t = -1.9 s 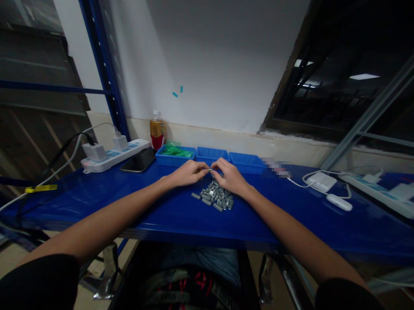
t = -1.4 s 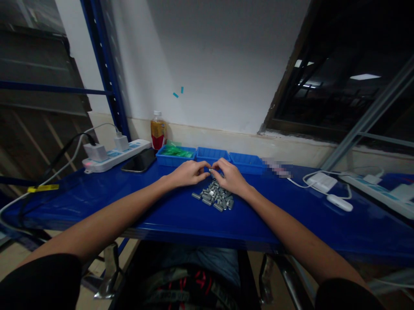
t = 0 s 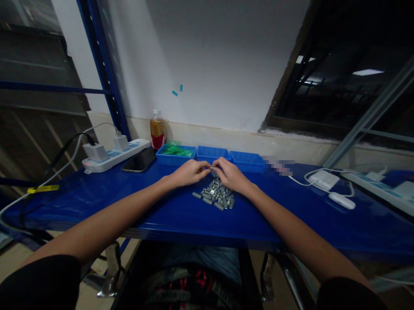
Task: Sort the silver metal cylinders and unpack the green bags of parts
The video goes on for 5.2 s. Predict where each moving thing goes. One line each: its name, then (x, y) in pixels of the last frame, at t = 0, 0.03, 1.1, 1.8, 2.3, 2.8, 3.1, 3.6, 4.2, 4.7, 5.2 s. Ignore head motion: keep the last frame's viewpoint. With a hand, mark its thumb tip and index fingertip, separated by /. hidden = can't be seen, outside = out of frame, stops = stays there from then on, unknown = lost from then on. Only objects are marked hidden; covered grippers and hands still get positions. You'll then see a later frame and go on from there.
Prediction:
small silver metal cylinder: (212, 167) (212, 167) (210, 170) (211, 169) (211, 167) (211, 167) (211, 168) (212, 170) (211, 168) (221, 162) (244, 157)
left hand: (211, 172)/(210, 172) (210, 172)/(210, 172) (209, 172)/(207, 173) (209, 172)/(208, 171) (210, 170)/(210, 167) (209, 169)/(208, 167) (209, 170)/(207, 171) (209, 174)/(210, 169) (209, 171)/(208, 169) (211, 182)/(214, 177) (209, 182)/(213, 181)
right hand: (214, 169)/(213, 170) (214, 169)/(213, 170) (213, 171)/(212, 171) (212, 172)/(211, 169) (213, 170)/(212, 170) (213, 170)/(212, 168) (213, 172)/(212, 170) (214, 169)/(215, 174) (214, 170)/(212, 169) (222, 162)/(223, 166) (244, 156)/(244, 159)

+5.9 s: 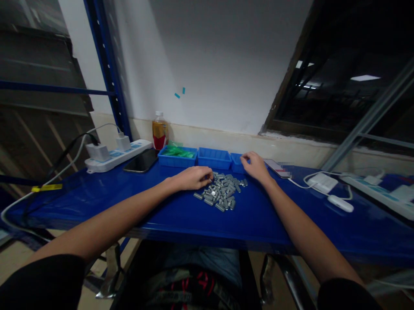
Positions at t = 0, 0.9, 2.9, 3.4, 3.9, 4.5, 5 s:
small silver metal cylinder: (211, 178) (211, 176) (214, 169) stops
left hand: (209, 182)/(211, 181) (212, 176)/(210, 165) unknown
right hand: (241, 158)/(241, 160) (213, 180)/(212, 178) (216, 171)/(216, 172) (216, 171)/(216, 174) (215, 174)/(214, 170) (216, 174)/(215, 173) (216, 175)/(214, 173)

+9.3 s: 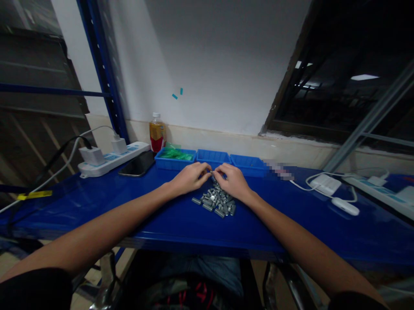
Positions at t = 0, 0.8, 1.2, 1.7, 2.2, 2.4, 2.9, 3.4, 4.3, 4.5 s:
left hand: (210, 176)/(211, 173) (211, 178)/(210, 176) (209, 172)/(208, 173) (209, 173)/(210, 172) (211, 178)/(212, 174) (210, 178)/(210, 175) (210, 176)/(209, 177) (210, 174)/(206, 180) (210, 174)/(207, 175) (210, 173)/(207, 176)

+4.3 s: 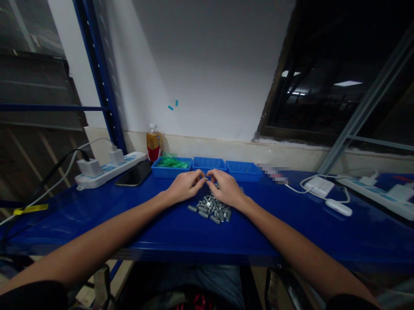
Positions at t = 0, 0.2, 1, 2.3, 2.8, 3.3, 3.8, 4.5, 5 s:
small silver metal cylinder: (206, 177) (206, 177) (206, 177) (251, 162) hidden hidden hidden hidden hidden
small silver metal cylinder: hidden hidden hidden hidden (200, 192) (204, 180) (208, 179) stops
left hand: (205, 181)/(203, 182) (205, 180)/(203, 183) (204, 178)/(203, 181) (206, 195)/(208, 193) (201, 196)/(200, 193) (203, 185)/(207, 181) (210, 179)/(207, 179) (207, 186)/(207, 182) (207, 183)/(206, 183)
right hand: (209, 182)/(206, 178) (209, 181)/(207, 180) (208, 183)/(206, 179) (252, 163)/(251, 165) (254, 164)/(253, 165) (228, 169)/(227, 170) (208, 183)/(210, 180) stops

